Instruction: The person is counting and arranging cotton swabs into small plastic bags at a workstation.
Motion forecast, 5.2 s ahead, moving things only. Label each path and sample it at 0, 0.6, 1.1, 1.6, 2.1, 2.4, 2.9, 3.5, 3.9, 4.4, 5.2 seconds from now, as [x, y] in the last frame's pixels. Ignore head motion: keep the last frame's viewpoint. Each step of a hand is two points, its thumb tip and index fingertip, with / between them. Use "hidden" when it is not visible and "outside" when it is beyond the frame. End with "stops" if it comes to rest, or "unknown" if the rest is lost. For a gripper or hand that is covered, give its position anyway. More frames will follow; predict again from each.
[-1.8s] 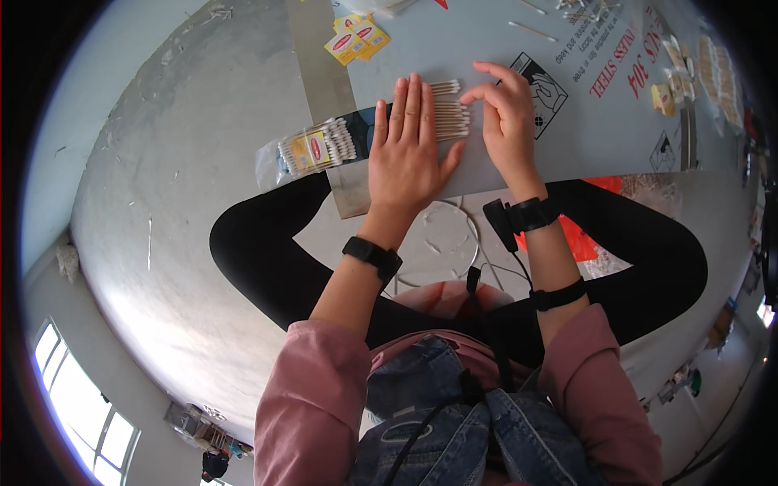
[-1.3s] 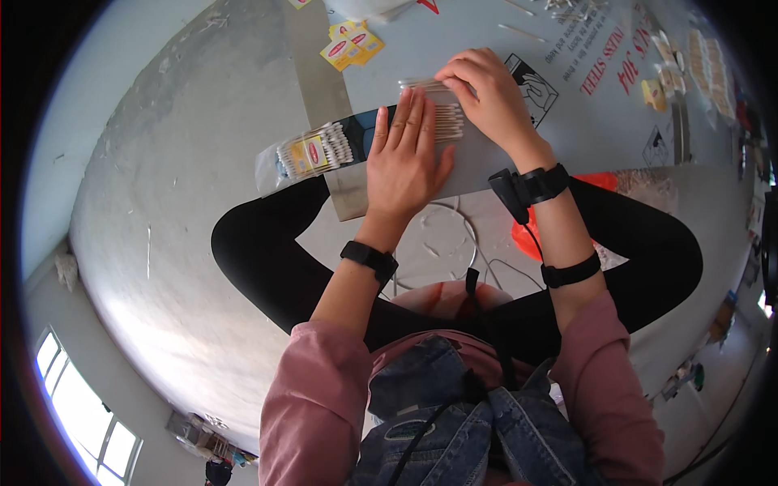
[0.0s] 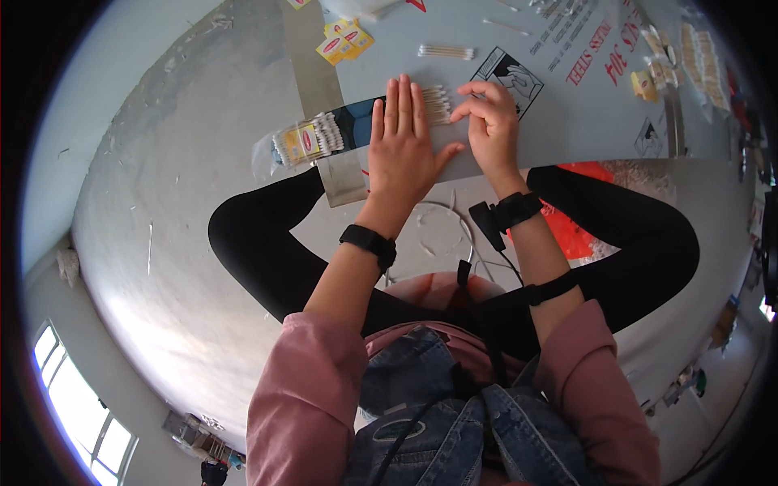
clear bag of cotton swabs with yellow label: [300, 142] [300, 142] [300, 142] [300, 142] [300, 142] [300, 142] [300, 142] [300, 142] [300, 142] [300, 142] [334, 135]
wide row of cotton swabs: [427, 107] hidden hidden [427, 108] [429, 107] [428, 109] [429, 108] [419, 111] [415, 114] [416, 118] [384, 121]
right hand: [471, 109]/[459, 117] [478, 105]/[461, 108] [474, 104]/[460, 107] [474, 102]/[458, 102] [468, 103]/[453, 102] [468, 103]/[450, 97] [467, 103]/[447, 92] [488, 74]/[472, 55] [436, 82]/[429, 67] [418, 85]/[405, 62] [400, 87]/[372, 58]

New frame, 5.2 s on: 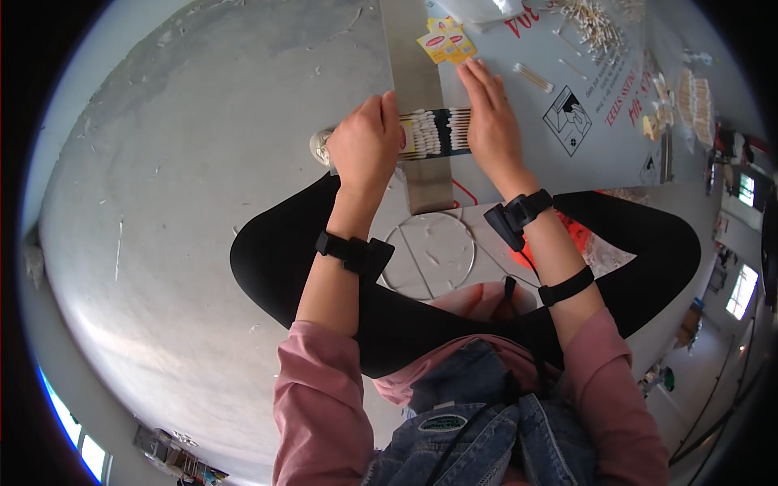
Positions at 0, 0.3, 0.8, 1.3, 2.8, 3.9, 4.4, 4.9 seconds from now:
wide row of cotton swabs: [451, 131] [440, 134] [429, 134] hidden hidden hidden hidden hidden
left hand: [391, 96]/[382, 123] [391, 96]/[387, 123] [394, 97]/[386, 121] [400, 95]/[389, 119] [392, 160]/[392, 94] [382, 160]/[403, 106] [382, 158]/[408, 112] [384, 159]/[411, 108]
right hand: [477, 101]/[461, 66] [457, 100]/[440, 67] [446, 105]/[429, 68] [420, 103]/[402, 71] [460, 109]/[456, 108] [448, 110]/[442, 106] [452, 110]/[450, 108] [445, 104]/[438, 97]

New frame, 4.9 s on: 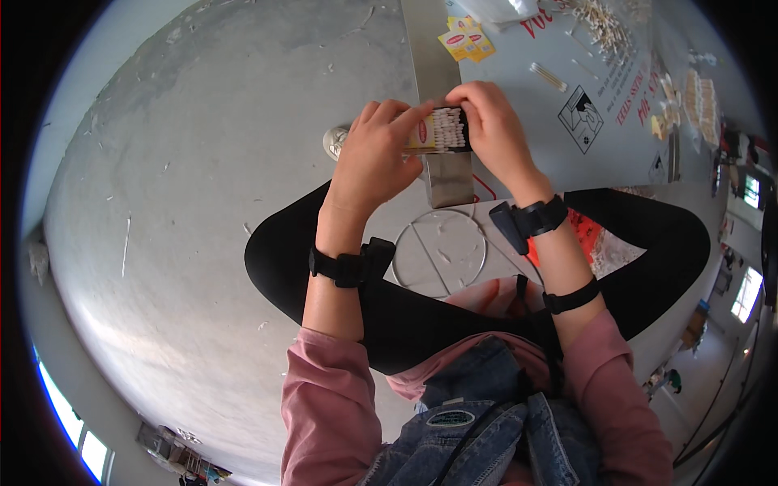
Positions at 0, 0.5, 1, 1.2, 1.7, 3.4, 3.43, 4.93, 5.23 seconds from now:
clear bag of cotton swabs with yellow label: [421, 131] [401, 132] [383, 134] [330, 137] [542, 169] [533, 156] [534, 156] [540, 165] [536, 165]
left hand: [403, 154]/[431, 103] [405, 145]/[417, 98] [381, 144]/[377, 96] [343, 147]/[338, 101] [548, 167]/[566, 124] [527, 152]/[538, 138] [528, 153]/[539, 139] [521, 163]/[533, 144] [517, 164]/[524, 157]
right hand: [464, 100]/[458, 93] [437, 101]/[418, 77] [412, 101]/[405, 72] [465, 106]/[455, 74] [571, 174]/[563, 146] [552, 152]/[554, 150] [552, 153]/[553, 151] [558, 167]/[563, 168] [552, 169]/[556, 168]

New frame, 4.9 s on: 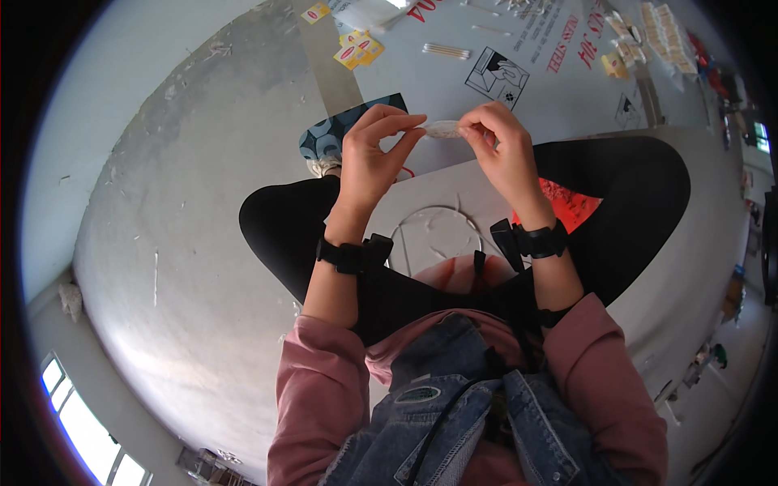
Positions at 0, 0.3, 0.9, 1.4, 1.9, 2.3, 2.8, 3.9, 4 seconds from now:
clear bag of cotton swabs with yellow label: [442, 131] [440, 133] [442, 132] [442, 132] [447, 135] [441, 156] [451, 168] [445, 121] [445, 122]
left hand: [422, 135]/[425, 114] [422, 138]/[423, 129] [426, 134]/[425, 125] [430, 135]/[427, 128] [434, 132]/[434, 128] [436, 127]/[434, 126] [432, 136]/[427, 139] [456, 145]/[443, 118] [457, 145]/[444, 118]
right hand: [467, 128]/[469, 127] [461, 132]/[461, 129] [460, 127]/[461, 127] [461, 129]/[460, 126] [460, 128]/[462, 127] [456, 120]/[461, 124] [467, 126]/[471, 135] [485, 106]/[480, 107] [484, 106]/[480, 107]

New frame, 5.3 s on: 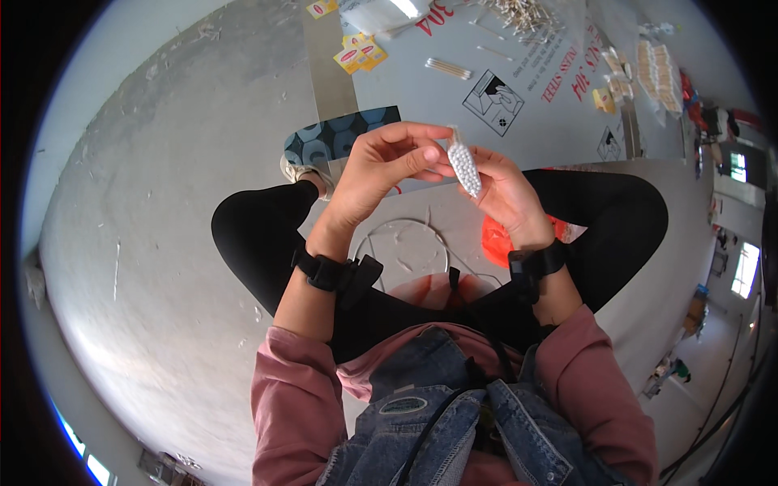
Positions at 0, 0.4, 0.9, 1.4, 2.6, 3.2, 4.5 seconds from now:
clear bag of cotton swabs with yellow label: [463, 165] [451, 202] [625, 120] [622, 90] stops
empty clear zip bag: hidden hidden hidden hidden outside [513, 216] [444, 337]
left hand: [433, 149]/[446, 129] [450, 188]/[458, 171] [353, 126]/[354, 132] [356, 112]/[361, 117] [361, 62]/[364, 59] [429, 230]/[441, 198] [390, 368]/[396, 366]
right hand: [467, 150]/[455, 154] [474, 181]/[479, 181] [656, 130]/[651, 129] [634, 104]/[630, 101] outside [595, 233]/[582, 224] [438, 408]/[461, 420]

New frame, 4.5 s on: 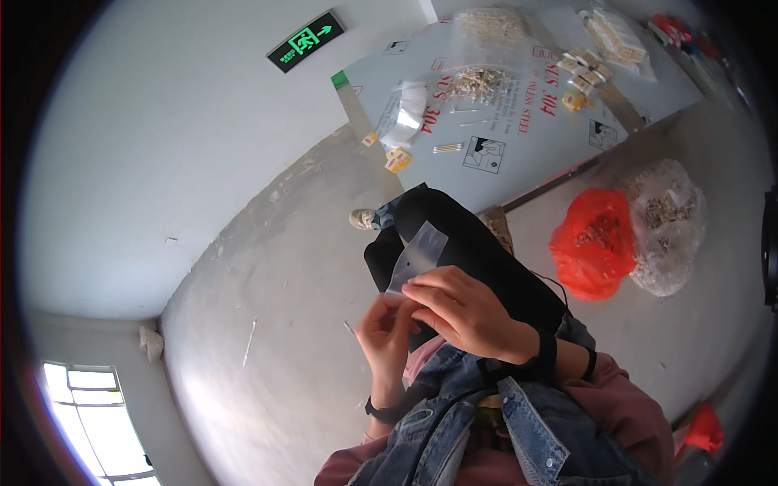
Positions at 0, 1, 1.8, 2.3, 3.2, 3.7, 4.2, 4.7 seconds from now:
empty clear zip bag: [417, 258] [400, 277] [424, 299] [433, 277] [370, 231] [376, 223] [379, 223] [390, 220]
left hand: [406, 300]/[410, 300] [413, 299]/[408, 305] [438, 305]/[428, 257] [446, 296]/[440, 254] [380, 241]/[370, 226] [390, 233]/[378, 212] [386, 237]/[378, 206] [395, 230]/[388, 198]
right hand: [424, 312]/[412, 286] [426, 300]/[421, 293] [437, 300]/[431, 294] [440, 286]/[442, 281] [482, 249]/[476, 236] stops

